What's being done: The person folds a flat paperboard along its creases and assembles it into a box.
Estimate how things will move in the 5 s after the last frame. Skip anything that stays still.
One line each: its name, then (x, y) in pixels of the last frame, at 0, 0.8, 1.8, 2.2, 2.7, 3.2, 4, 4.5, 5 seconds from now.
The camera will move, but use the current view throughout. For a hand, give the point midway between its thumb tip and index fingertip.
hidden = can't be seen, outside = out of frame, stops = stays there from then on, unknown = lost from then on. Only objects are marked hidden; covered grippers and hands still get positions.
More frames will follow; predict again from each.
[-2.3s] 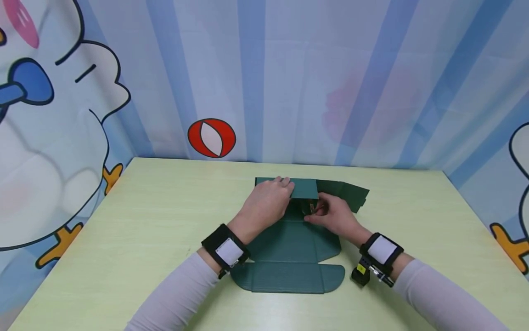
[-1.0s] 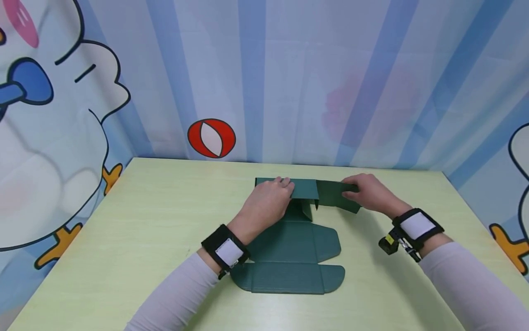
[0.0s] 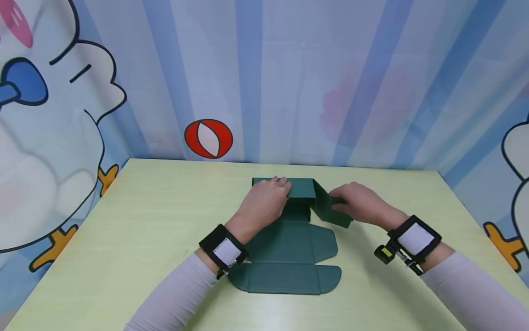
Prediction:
right hand: (331, 206) (315, 211) (316, 212) (305, 210) (299, 201) (301, 196) (306, 192) stops

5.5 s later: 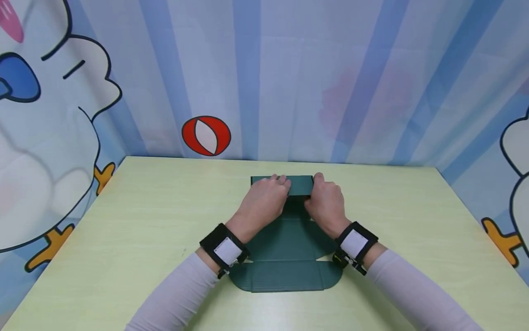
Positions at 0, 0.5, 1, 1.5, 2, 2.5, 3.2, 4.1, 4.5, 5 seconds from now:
dark green paperboard box: (287, 227) (287, 227) (288, 227) (284, 225) (276, 221) (275, 219) (282, 218) (293, 208) (290, 193) (287, 187)
left hand: (287, 187) (286, 187) (286, 189) (279, 185) (254, 179) (237, 187) (250, 186) (244, 205) (243, 206) (248, 210)
right hand: (309, 188) (308, 187) (306, 189) (305, 204) (314, 201) (317, 183) (316, 170) (318, 168) (327, 171) (324, 168)

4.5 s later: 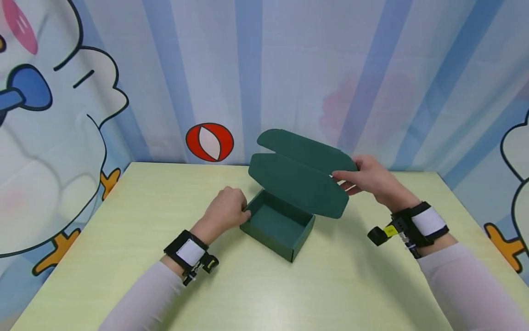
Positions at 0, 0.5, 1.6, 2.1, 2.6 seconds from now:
dark green paperboard box: (292, 198) (289, 191) (290, 191) (294, 181) (296, 180)
left hand: (245, 210) (250, 214) (262, 204) (268, 195) (249, 176)
right hand: (328, 175) (325, 172) (313, 207) (318, 196) (338, 179)

